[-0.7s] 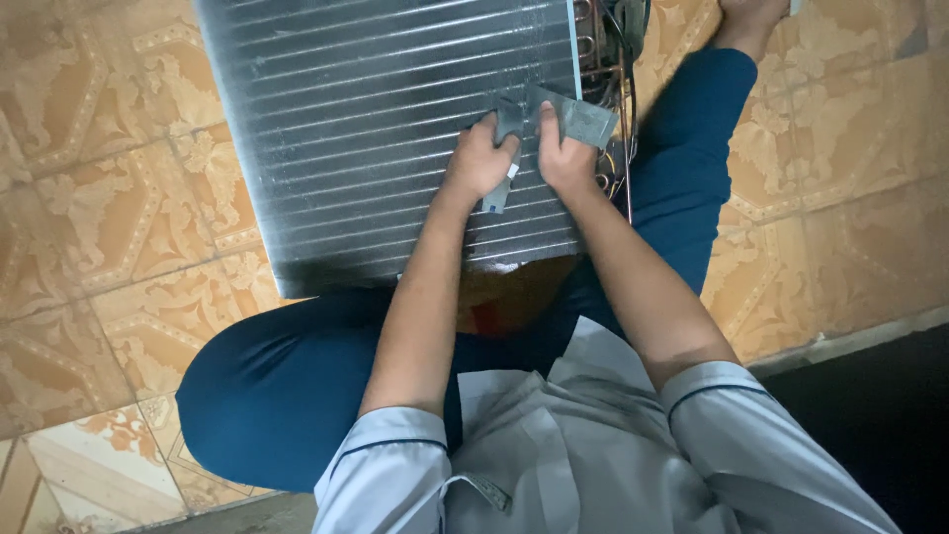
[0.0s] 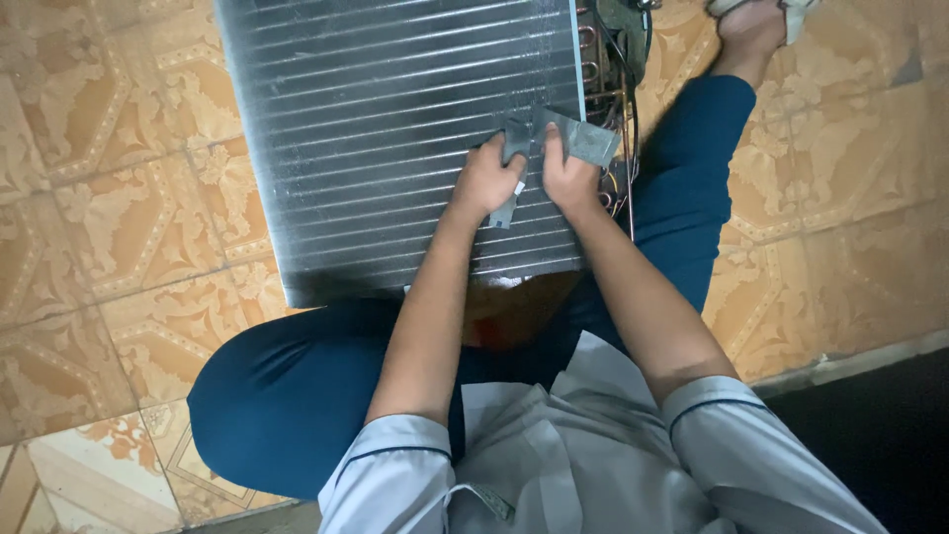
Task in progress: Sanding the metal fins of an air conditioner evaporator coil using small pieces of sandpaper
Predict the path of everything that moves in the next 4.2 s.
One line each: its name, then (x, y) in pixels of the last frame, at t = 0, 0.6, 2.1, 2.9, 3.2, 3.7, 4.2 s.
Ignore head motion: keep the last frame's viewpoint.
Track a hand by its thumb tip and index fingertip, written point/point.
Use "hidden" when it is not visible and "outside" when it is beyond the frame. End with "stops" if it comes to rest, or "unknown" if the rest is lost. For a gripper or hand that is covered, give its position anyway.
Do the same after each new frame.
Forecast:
right hand: (552, 128)/(545, 157) (549, 131)/(547, 147) (547, 122)/(545, 130) (539, 126)/(540, 132) (545, 121)/(544, 133) (539, 124)/(540, 132) (532, 125)/(535, 141)

